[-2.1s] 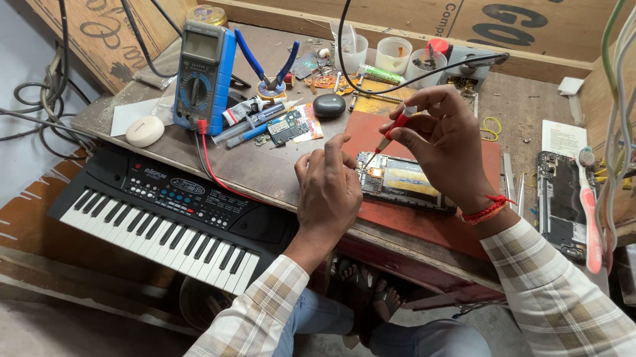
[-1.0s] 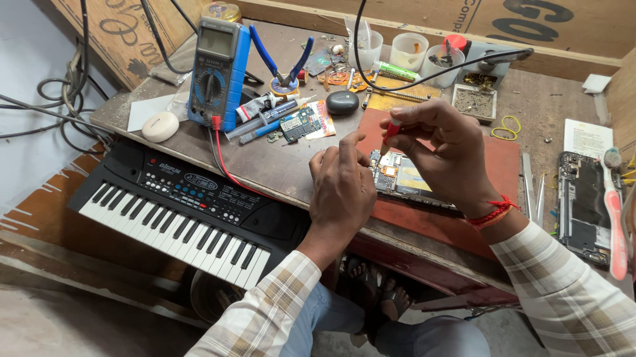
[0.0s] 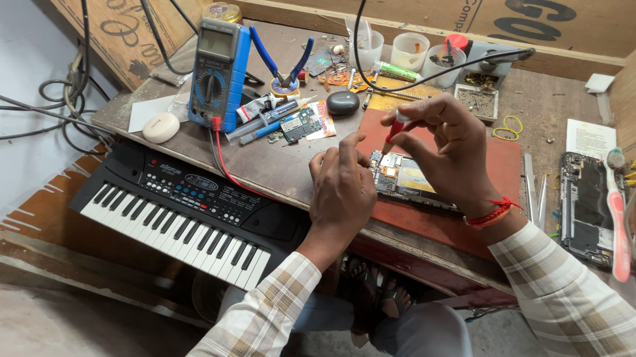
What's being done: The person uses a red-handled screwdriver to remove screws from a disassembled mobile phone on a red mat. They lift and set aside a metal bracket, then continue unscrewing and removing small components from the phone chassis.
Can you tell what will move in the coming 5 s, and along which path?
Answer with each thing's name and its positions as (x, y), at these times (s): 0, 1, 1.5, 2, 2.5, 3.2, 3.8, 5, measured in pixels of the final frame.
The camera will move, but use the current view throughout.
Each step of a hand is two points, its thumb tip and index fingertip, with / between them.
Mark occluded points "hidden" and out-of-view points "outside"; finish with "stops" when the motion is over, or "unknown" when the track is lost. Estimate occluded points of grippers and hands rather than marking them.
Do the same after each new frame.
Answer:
red-handled screwdriver: (392, 138) (453, 147) (486, 147) (506, 148) (540, 146) (578, 131) (504, 122) (509, 123)
left hand: (361, 166)/(363, 135) (403, 180)/(407, 144) (419, 185)/(424, 146) (434, 188)/(442, 146) (444, 194)/(455, 147) (465, 197)/(476, 176) (428, 177)/(423, 177) (423, 178)/(418, 172)
right hand: (396, 139)/(407, 115) (465, 141)/(483, 118) (484, 147)/(520, 116) (523, 140)/(543, 113) (541, 144)/(586, 108) (582, 111)/outside (508, 106)/(552, 81) (512, 108)/(554, 85)

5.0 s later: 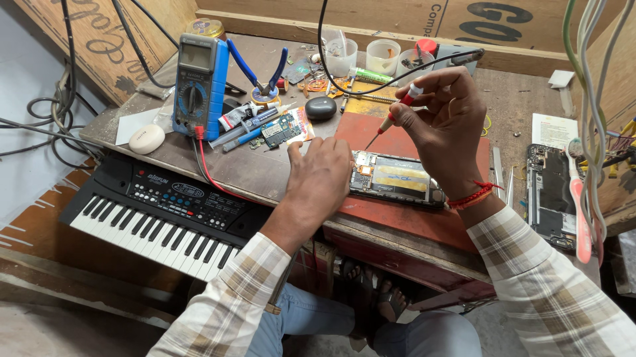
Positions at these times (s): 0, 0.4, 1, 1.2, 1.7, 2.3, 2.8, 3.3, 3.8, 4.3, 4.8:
red-handled screwdriver: (393, 116) (394, 117) (397, 116) (399, 116) (408, 105) (415, 106) (414, 101) (419, 99) (418, 99) stops
left hand: (348, 165)/(346, 161) (337, 165)/(333, 166) (336, 165)/(332, 166) (356, 165)/(352, 164) (368, 162)/(371, 165) (376, 168)/(382, 171) (382, 159)/(382, 165) (389, 150)/(391, 158) (390, 153)/(391, 160) (390, 151)/(388, 158) (374, 152)/(375, 155)
right hand: (394, 104)/(417, 86) (396, 104)/(420, 86) (400, 103)/(422, 86) (403, 102)/(425, 85) (410, 90)/(436, 78) (420, 90)/(448, 79) (416, 88)/(443, 77) (419, 87)/(448, 70) stops

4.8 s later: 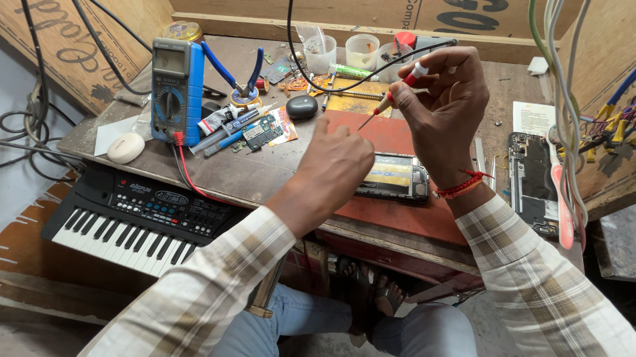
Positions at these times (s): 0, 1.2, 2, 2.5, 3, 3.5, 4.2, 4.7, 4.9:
red-handled screwdriver: (391, 97) (384, 101) (377, 101) (375, 103) (374, 103) (372, 119) (371, 114) stops
small metal bracket: hidden hidden hidden (321, 175) (329, 169) (328, 169) (321, 159) stops
left hand: (353, 158)/(355, 161) (356, 157)/(353, 171) (333, 164)/(334, 162) (333, 180)/(330, 171) (330, 184)/(334, 172) (329, 182)/(330, 168) (319, 159)/(315, 156) (316, 154)/(321, 147) (312, 155)/(315, 150)
right hand: (395, 82)/(423, 68) (389, 84)/(417, 72) (382, 84)/(409, 74) (380, 85)/(407, 72) (378, 85)/(404, 71) (374, 101)/(389, 84) (373, 96)/(388, 79) (372, 94)/(385, 77) (369, 92)/(383, 77)

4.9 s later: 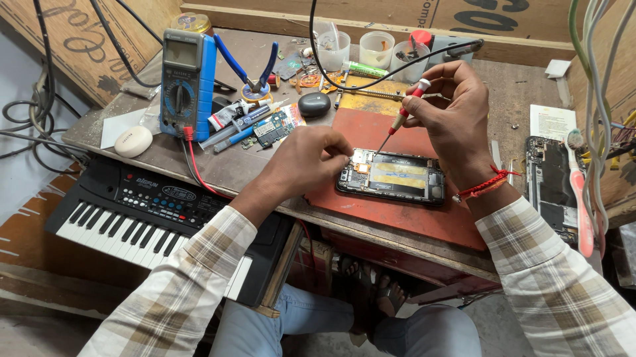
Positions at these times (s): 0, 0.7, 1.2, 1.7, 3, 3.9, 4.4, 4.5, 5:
red-handled screwdriver: (402, 115) (405, 113) (406, 112) (404, 113) (408, 111) (407, 110) (424, 93) (425, 93) (431, 97)
small metal bracket: (351, 161) hidden hidden hidden (364, 159) (307, 161) hidden hidden hidden
left hand: (343, 158)/(346, 153) (347, 151)/(349, 160) (349, 152)/(346, 161) (344, 149)/(347, 154) (353, 151)/(345, 159) (296, 160)/(292, 163) (370, 157)/(366, 159) (372, 156)/(370, 159) (371, 158)/(368, 166)
right hand: (407, 94)/(422, 78) (409, 94)/(427, 78) (411, 93)/(426, 76) (410, 91)/(426, 76) (413, 91)/(429, 75) (414, 87)/(432, 70) (433, 76)/(462, 56) (433, 76)/(462, 56) (437, 78)/(466, 59)

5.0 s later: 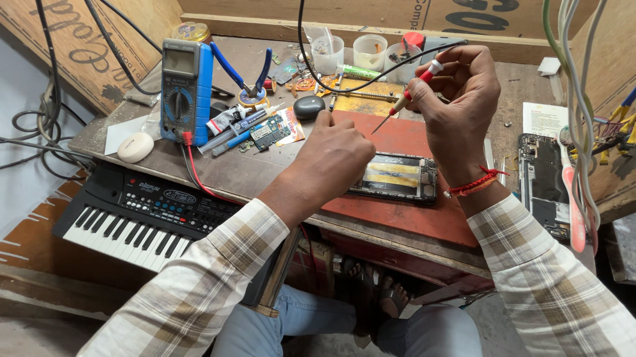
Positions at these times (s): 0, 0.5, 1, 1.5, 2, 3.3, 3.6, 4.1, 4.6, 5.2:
red-handled screwdriver: (406, 97) (403, 98) (401, 99) (402, 99) (405, 99) (402, 98) (405, 98) (406, 97) (386, 126) (377, 123)
left hand: (353, 158)/(350, 166) (361, 164)/(362, 161) (357, 162)/(353, 164) (361, 165)/(356, 167) (355, 164)/(349, 166) (353, 167)/(355, 164) (356, 164)/(353, 164) (360, 161)/(354, 164) (363, 174)/(359, 155) (370, 184)/(351, 142)
right hand: (412, 79)/(439, 60) (407, 79)/(435, 62) (406, 80)/(433, 66) (408, 79)/(434, 63) (408, 80)/(435, 62) (410, 76)/(438, 65) (410, 79)/(438, 63) (411, 79)/(439, 63) (385, 109)/(401, 88) (377, 108)/(391, 87)

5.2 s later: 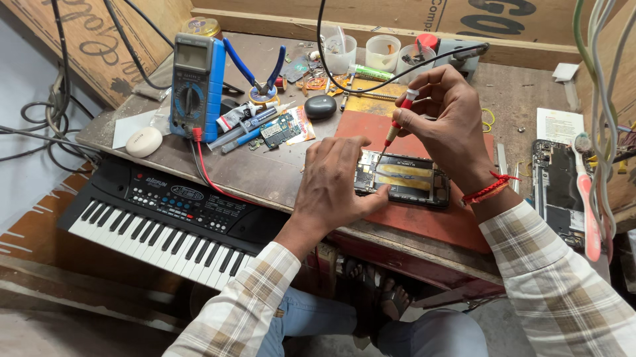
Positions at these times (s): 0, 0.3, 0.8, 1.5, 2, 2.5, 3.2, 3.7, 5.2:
red-handled screwdriver: (396, 126) (392, 128) (378, 134) (378, 134) (387, 124) (393, 126) (396, 138) (398, 126) (398, 124)
left hand: (385, 188)/(367, 144) (383, 189)/(364, 143) (380, 189)/(361, 142) (379, 188)/(360, 140) (376, 183)/(360, 173) (371, 182)/(360, 172) (367, 179)/(359, 173) (368, 179)/(364, 171) (360, 177)/(360, 168)
right hand: (396, 111)/(412, 89) (391, 114)/(408, 90) (379, 130)/(388, 97) (376, 129)/(384, 99) (385, 113)/(400, 88) (396, 112)/(408, 95) (405, 121)/(411, 113) (407, 110)/(417, 96) (405, 105)/(417, 89)

